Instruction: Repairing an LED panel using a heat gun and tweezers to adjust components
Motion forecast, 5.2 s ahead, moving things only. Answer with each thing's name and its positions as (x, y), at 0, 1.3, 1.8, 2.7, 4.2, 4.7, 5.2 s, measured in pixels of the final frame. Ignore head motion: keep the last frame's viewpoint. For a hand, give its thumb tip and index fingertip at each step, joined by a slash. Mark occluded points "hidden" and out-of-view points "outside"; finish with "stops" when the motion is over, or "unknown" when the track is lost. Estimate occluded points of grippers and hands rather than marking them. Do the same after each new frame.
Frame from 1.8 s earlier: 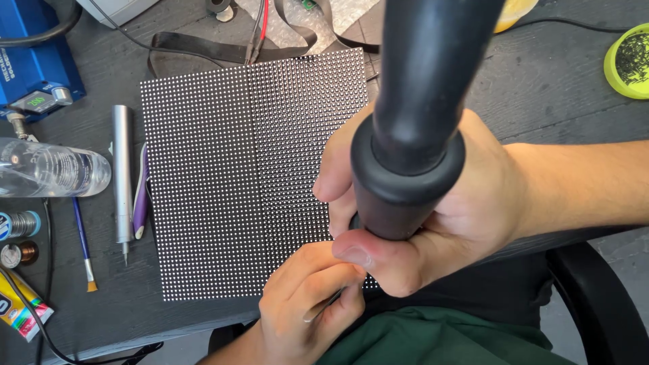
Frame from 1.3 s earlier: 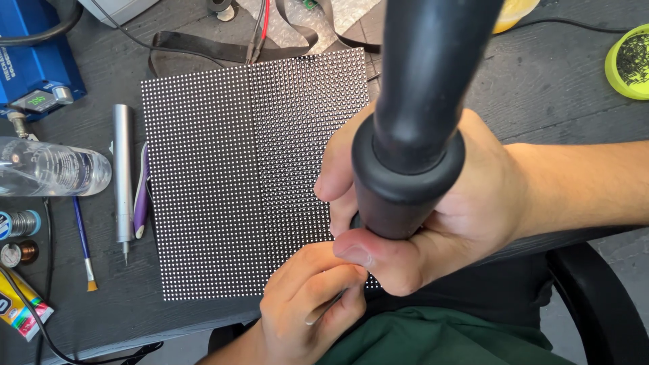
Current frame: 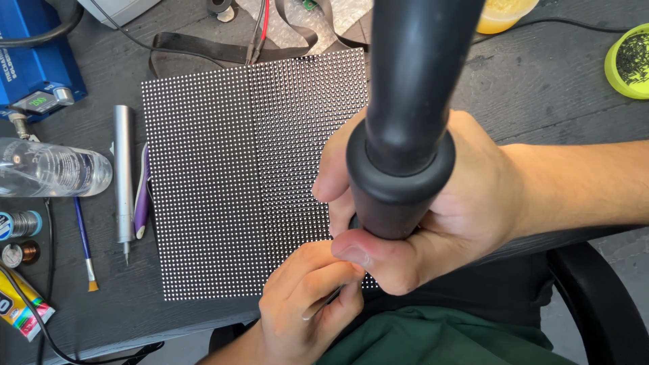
left hand: (359, 269)/(357, 271) (358, 271)/(358, 270) (358, 275)/(357, 271) (359, 276)/(358, 273) (359, 283)/(361, 275) stops

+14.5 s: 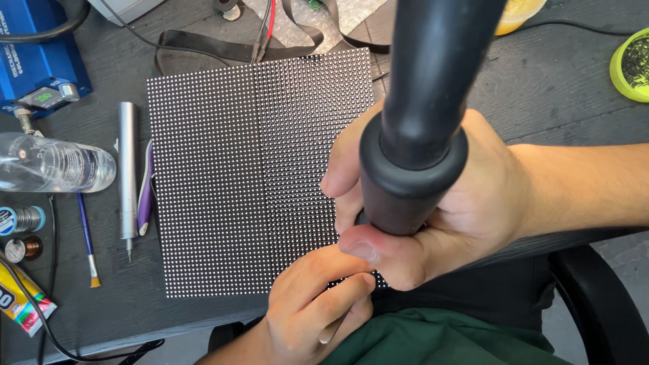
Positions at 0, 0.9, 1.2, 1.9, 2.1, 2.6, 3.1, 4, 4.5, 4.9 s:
black heat gun: (412, 174) (407, 173) (407, 172) (407, 172) (408, 173) (408, 174) (410, 173) (408, 174) (406, 171) (406, 160)
metal tweezers: (339, 320) (341, 323) (341, 323) (343, 324) (342, 324) (343, 324) (342, 323) (338, 319) (333, 306) (325, 276)
left hand: (363, 282)/(370, 281) (364, 285)/(371, 282) (364, 281)/(369, 282) (365, 285)/(372, 283) (364, 284)/(371, 282) (367, 286)/(373, 281) (364, 282)/(369, 282) (362, 279)/(368, 278) (366, 281)/(363, 273) (357, 261)/(356, 260)

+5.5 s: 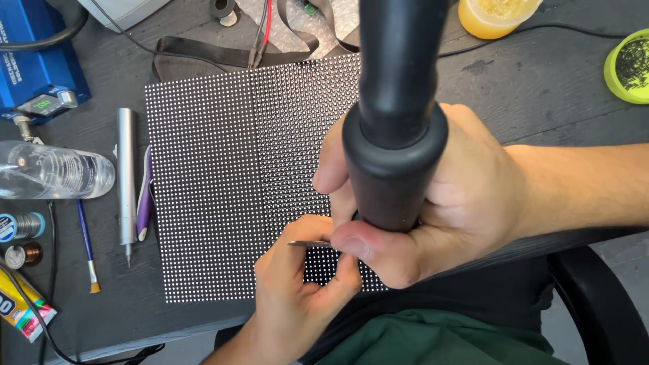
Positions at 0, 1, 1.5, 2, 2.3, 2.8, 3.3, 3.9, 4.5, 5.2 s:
black heat gun: (394, 158) (409, 152) (410, 152) (406, 153) (403, 153) (404, 151) (404, 153) stops

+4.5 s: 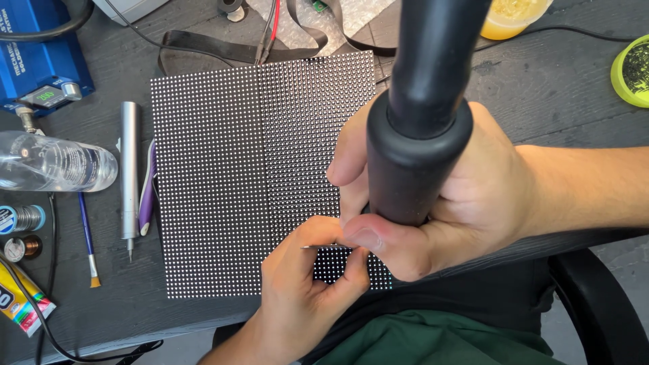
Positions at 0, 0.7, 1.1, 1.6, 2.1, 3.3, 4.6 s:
metal tweezers: (331, 247) (330, 247) (328, 249) (330, 249) (329, 250) (378, 262) (348, 323)
left hand: (362, 249)/(354, 232) (361, 249)/(354, 238) (361, 249)/(352, 236) (363, 250)/(357, 239) (361, 249)/(356, 241) (379, 306)/(363, 298) (381, 284)/(371, 285)

